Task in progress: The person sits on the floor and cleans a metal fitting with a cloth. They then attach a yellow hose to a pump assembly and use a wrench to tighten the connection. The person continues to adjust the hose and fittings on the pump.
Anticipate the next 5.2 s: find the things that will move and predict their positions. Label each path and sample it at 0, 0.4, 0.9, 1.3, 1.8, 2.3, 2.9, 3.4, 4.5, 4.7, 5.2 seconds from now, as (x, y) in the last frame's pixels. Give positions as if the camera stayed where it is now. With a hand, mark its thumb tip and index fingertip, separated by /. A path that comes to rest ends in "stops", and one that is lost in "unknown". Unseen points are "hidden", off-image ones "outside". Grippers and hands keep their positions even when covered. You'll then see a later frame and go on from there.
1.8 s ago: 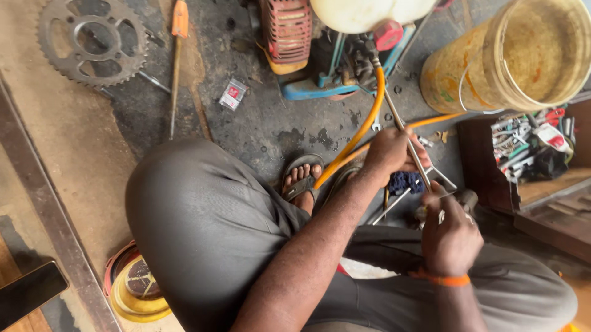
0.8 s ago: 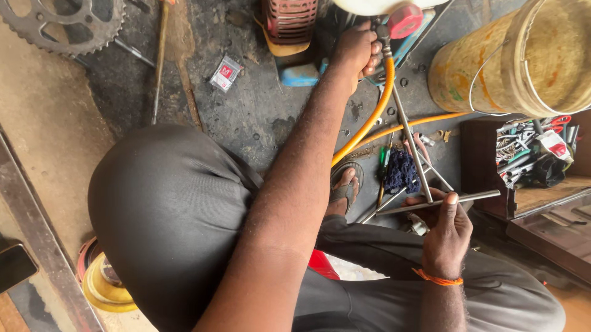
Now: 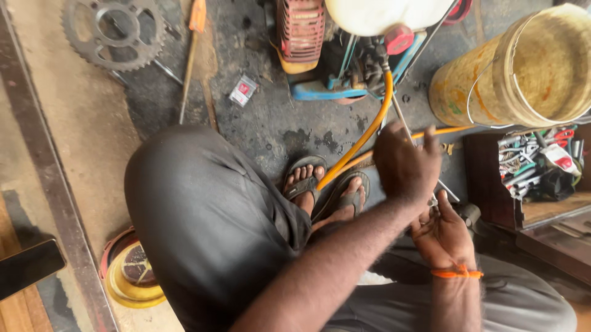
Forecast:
metal T-handle socket wrench: (411, 140) (418, 157) (415, 154) (419, 155) (415, 156) (418, 153) (420, 154) (420, 153) (415, 145) (419, 148) (397, 155)
left hand: (424, 126)/(396, 130) (421, 147)/(426, 162) (424, 147)/(429, 164) (423, 146)/(431, 163) (419, 142)/(428, 160) (416, 138)/(426, 151) (417, 136)/(426, 149) (418, 135)/(426, 148) (414, 131)/(421, 144) (413, 129)/(422, 140) (392, 131)/(403, 140)
right hand: (447, 195)/(431, 191) (433, 210)/(417, 188) (432, 198)/(438, 191) (436, 208)/(455, 194) (452, 196)/(451, 196) (455, 192)/(440, 197) (458, 204)/(466, 200) (437, 213)/(469, 198) (429, 176)/(421, 179) (438, 170)/(422, 176) (401, 184)/(406, 178)

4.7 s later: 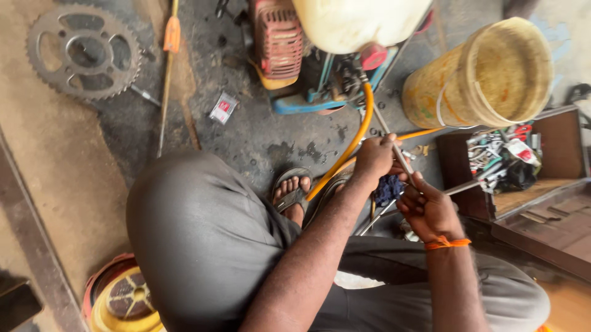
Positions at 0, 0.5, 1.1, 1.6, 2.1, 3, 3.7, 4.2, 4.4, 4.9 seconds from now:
metal T-handle socket wrench: (398, 153) (379, 162) (375, 159) (382, 157) (378, 161) (377, 163) (374, 166) (376, 166) stops
left hand: (391, 135)/(400, 145) (372, 139)/(383, 146) (369, 139)/(380, 143) (372, 137)/(385, 142) (371, 137)/(380, 141) (367, 137)/(378, 139) stops
right hand: (418, 173)/(404, 180) (385, 189)/(390, 183) (383, 187)/(387, 184) (396, 220)/(411, 211) (405, 211)/(414, 205) (391, 217)/(394, 200) (408, 197)/(393, 195) (421, 192)/(392, 199) (414, 204)/(426, 196) (410, 198)/(390, 204)

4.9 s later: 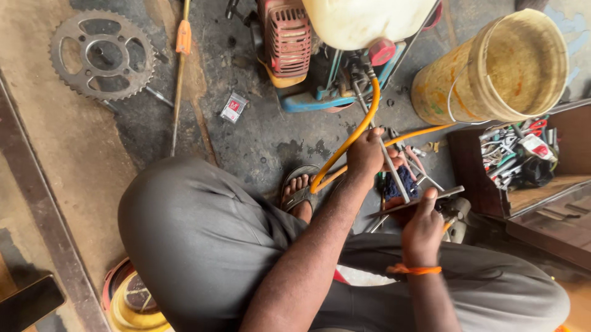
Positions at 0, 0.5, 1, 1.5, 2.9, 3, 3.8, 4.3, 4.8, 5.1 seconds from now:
metal T-handle socket wrench: (389, 160) (389, 155) (377, 154) (373, 157) (390, 148) (390, 150) (381, 153) (382, 155) (380, 153) (395, 147)
left hand: (375, 133)/(384, 134) (375, 129)/(386, 133) (348, 70)/(324, 76) (333, 56)/(322, 75) (341, 70)/(330, 83) (341, 69)/(330, 81) (338, 57)/(321, 62) (345, 81)/(338, 98) (361, 98)/(368, 103) (340, 63)/(313, 65)
right hand: (420, 194)/(400, 201) (391, 202)/(410, 171) (380, 187)/(390, 187) (372, 194)/(384, 192) (396, 179)/(399, 176) (397, 179)/(401, 175) (383, 188)/(390, 183) (390, 192)/(398, 164) (394, 188)/(400, 160) (402, 183)/(411, 159)

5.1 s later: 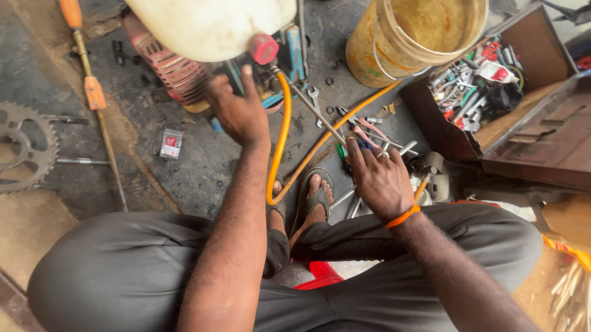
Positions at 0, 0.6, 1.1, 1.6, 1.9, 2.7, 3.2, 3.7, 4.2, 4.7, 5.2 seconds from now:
metal T-handle socket wrench: (332, 131) (334, 134) (336, 135) (319, 144) (318, 146) (314, 146) (312, 146) (308, 144) (314, 145) (322, 148) (381, 145)
left hand: (247, 67)/(226, 77) (239, 60)/(232, 62) (246, 58)/(233, 61) (289, 88)/(297, 95) (287, 88)/(296, 89) (290, 92)/(297, 84) (287, 90)/(295, 84) (254, 46)/(238, 49) (248, 55)/(240, 61) (233, 59)/(226, 66) (146, 7)/(149, 10)
right hand: (352, 164)/(352, 137) (347, 167)/(357, 156) (356, 164)/(362, 153) (335, 171)/(341, 163) (333, 173)/(339, 165) (331, 178)/(337, 170) (331, 176)/(336, 163) (323, 181)/(336, 169) (323, 184)/(328, 178) (339, 169)/(329, 170) (374, 146)/(383, 153)

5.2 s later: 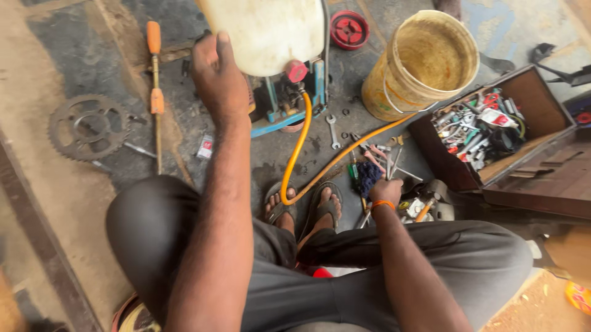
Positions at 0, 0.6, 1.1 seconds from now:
metal T-handle socket wrench: (389, 169) (383, 179) (383, 179)
left hand: (222, 34)/(222, 37) (176, 187)/(182, 184) (221, 193)/(225, 193)
right hand: (383, 172)/(391, 179) (444, 159)/(439, 147) (399, 182)/(392, 162)

